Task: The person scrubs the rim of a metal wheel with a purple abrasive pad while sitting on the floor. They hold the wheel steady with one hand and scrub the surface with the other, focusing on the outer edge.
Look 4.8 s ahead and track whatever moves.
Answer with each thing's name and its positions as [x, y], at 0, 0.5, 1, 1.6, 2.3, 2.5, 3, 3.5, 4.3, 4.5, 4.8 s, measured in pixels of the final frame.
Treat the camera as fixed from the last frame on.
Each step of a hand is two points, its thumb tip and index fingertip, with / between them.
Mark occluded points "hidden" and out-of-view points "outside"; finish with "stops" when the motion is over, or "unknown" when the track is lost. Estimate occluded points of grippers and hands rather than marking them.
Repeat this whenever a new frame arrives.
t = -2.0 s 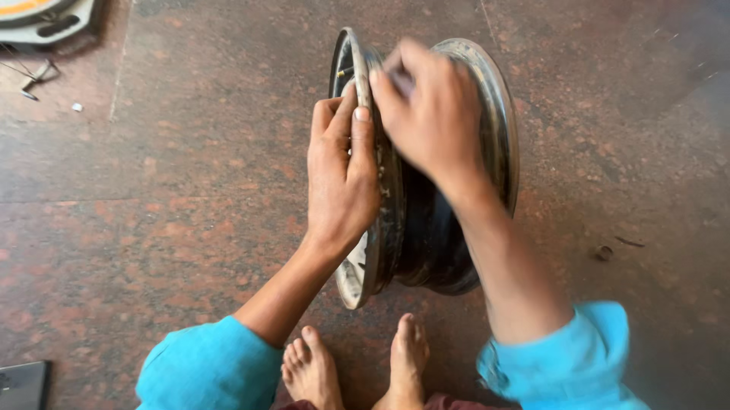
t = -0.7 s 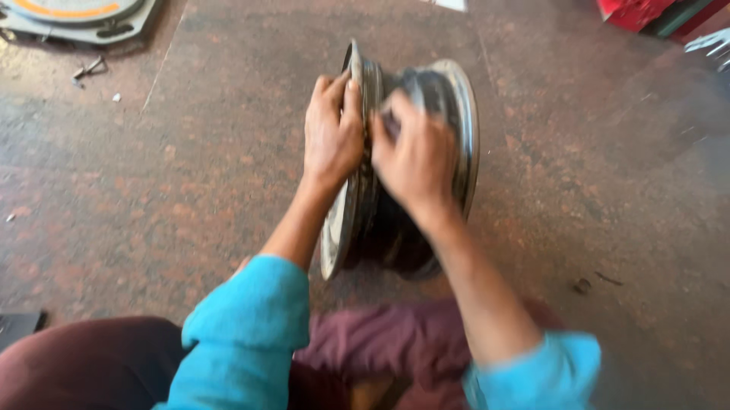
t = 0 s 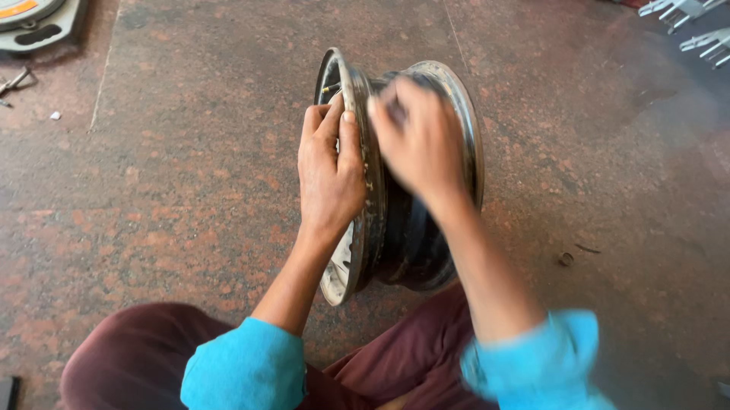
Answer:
metal wheel rim: [397, 177] [397, 180] [398, 184] [397, 184] [401, 186] [401, 188] [402, 189] stops
purple abrasive pad: [395, 110] [398, 145] [393, 110] [404, 154] [409, 125] [404, 150] [403, 108] [411, 166] [404, 118] [406, 173] [413, 162]
left hand: [347, 115]/[347, 92] [345, 126]/[347, 100] [347, 132]/[337, 98] [356, 147]/[347, 105] [360, 159]/[347, 115] [362, 157]/[348, 113] [362, 163]/[353, 121] [367, 156]/[355, 115] [363, 165]/[352, 124] stops
right hand: [375, 99]/[384, 114] [379, 130]/[382, 139] [367, 97]/[378, 105] [381, 130]/[392, 139] [383, 111]/[399, 125] [378, 135]/[388, 145] [377, 95]/[387, 104] [386, 152]/[392, 152] [379, 109]/[387, 113] [381, 159]/[385, 160] [390, 148]/[397, 151]

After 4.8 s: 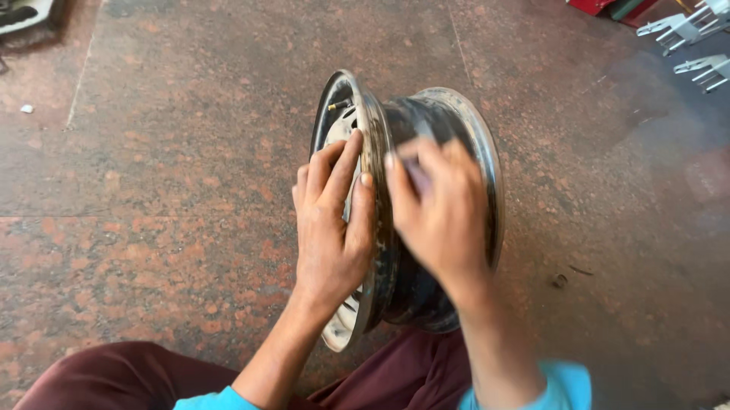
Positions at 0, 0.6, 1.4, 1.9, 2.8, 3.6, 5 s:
purple abrasive pad: [416, 174] [415, 158] [414, 172] [405, 117] [405, 153] [410, 137] [409, 197]
left hand: [366, 179]/[356, 129] [367, 189]/[355, 137] [366, 193]/[355, 142] [367, 182]/[357, 132] [360, 190]/[351, 143] [366, 196]/[355, 147] [364, 188]/[354, 138]
right hand: [393, 157]/[399, 161] [388, 133]/[400, 141] [389, 159]/[393, 158] [379, 103]/[390, 106] [381, 142]/[389, 145] [385, 120]/[401, 132] [385, 182]/[390, 179]

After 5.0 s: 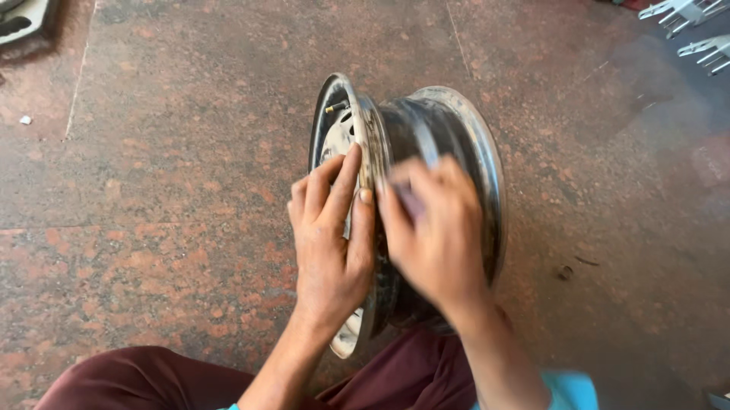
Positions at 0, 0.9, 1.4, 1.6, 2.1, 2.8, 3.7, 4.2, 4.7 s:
purple abrasive pad: [409, 200] [409, 137] [411, 213] [410, 152] [411, 204] [410, 192] [411, 192] [405, 148] [408, 143]
left hand: [364, 192]/[354, 141] [367, 193]/[358, 144] [363, 185]/[352, 138] [366, 189]/[356, 142] [364, 186]/[354, 136] [366, 184]/[355, 134] [366, 192]/[359, 145] [360, 195]/[351, 145] [349, 187]/[340, 144]
right hand: [385, 185]/[390, 182] [383, 120]/[398, 126] [388, 198]/[393, 195] [383, 134]/[397, 142] [388, 188]/[392, 186] [389, 165]/[395, 164] [386, 176]/[391, 176] [374, 132]/[381, 134] [375, 138]/[391, 139]

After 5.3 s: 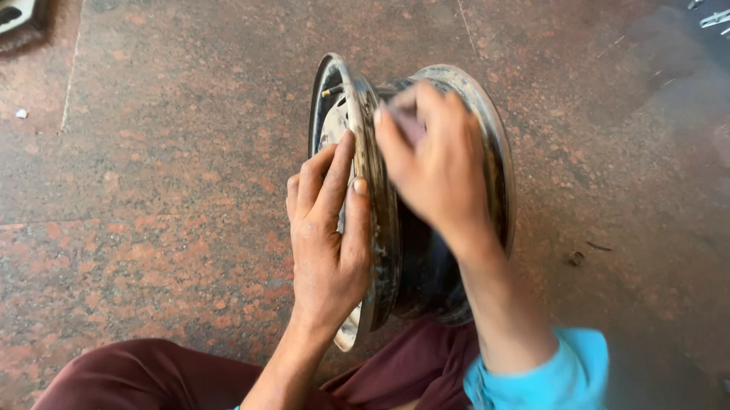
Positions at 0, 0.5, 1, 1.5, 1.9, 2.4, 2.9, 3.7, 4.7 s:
purple abrasive pad: [408, 126] [412, 158] [421, 154] [416, 116] [413, 158] [403, 152] [392, 157] [410, 177] [409, 147]
left hand: [358, 186]/[346, 134] [364, 194]/[354, 140] [368, 196]/[354, 143] [371, 203]/[360, 151] [367, 204]/[356, 152] [355, 196]/[343, 147] [350, 184]/[340, 134] [356, 185]/[347, 132] [360, 185]/[358, 133]
right hand: [383, 109]/[392, 119] [383, 143]/[390, 147] [392, 141]/[404, 145] [386, 103]/[406, 106] [385, 142]/[394, 151] [374, 135]/[389, 147] [367, 142]/[383, 148] [386, 162]/[397, 164] [387, 132]/[396, 140]

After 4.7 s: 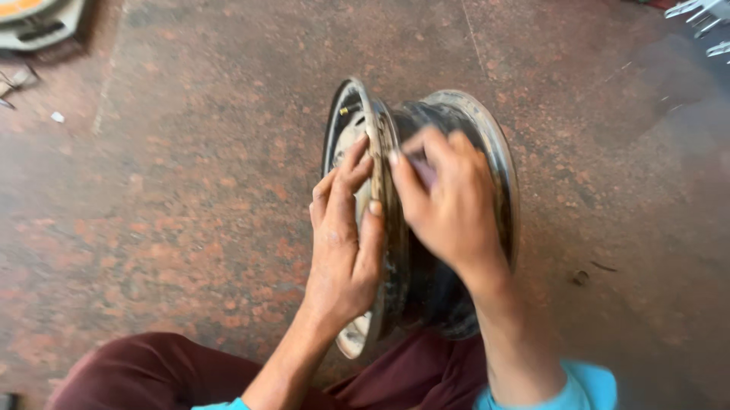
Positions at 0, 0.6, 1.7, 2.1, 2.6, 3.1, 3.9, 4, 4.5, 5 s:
metal wheel rim: [417, 216] [422, 230] [415, 221] [422, 224] [420, 226] [420, 221] [424, 233] [420, 228] [419, 227] [423, 222]
purple abrasive pad: [422, 171] [423, 194] [428, 225] [428, 165] [426, 174] [426, 157] [427, 175] [432, 231] [418, 150] [439, 204]
left hand: [374, 207]/[374, 158] [378, 206]/[371, 153] [375, 199]/[368, 149] [382, 209]/[372, 157] [382, 210]/[376, 161] [381, 219]/[375, 171] [383, 211]/[373, 161] [381, 206]/[375, 157] [382, 213]/[377, 163] [389, 222]/[386, 174]
right hand: [401, 157]/[410, 164] [395, 175]/[405, 182] [403, 205]/[412, 204] [405, 149]/[426, 157] [405, 157]/[422, 163] [402, 142]/[423, 149] [403, 160]/[422, 165] [404, 211]/[417, 210] [393, 135]/[415, 142] [418, 191]/[428, 188]

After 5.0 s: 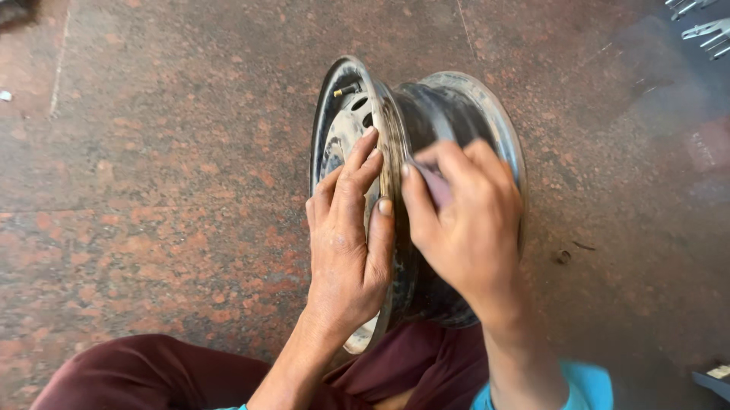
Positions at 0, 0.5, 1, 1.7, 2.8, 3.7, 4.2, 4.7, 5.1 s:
purple abrasive pad: [433, 184] [431, 159] [420, 225] [424, 225] [435, 167] [432, 160] [417, 98] [426, 158] [424, 195]
left hand: [384, 203]/[381, 152] [376, 189]/[371, 137] [373, 179]/[368, 130] [375, 182]/[367, 128] [380, 187]/[375, 135] [382, 202]/[377, 147] [375, 208]/[372, 158] [377, 212]/[375, 159] [373, 204]/[368, 151]
right hand: [413, 171]/[422, 168] [410, 148]/[420, 156] [398, 204]/[405, 206] [401, 205]/[407, 205] [410, 151]/[426, 156] [410, 141]/[420, 154] [394, 83]/[404, 90] [400, 141]/[402, 153] [397, 177]/[406, 179]

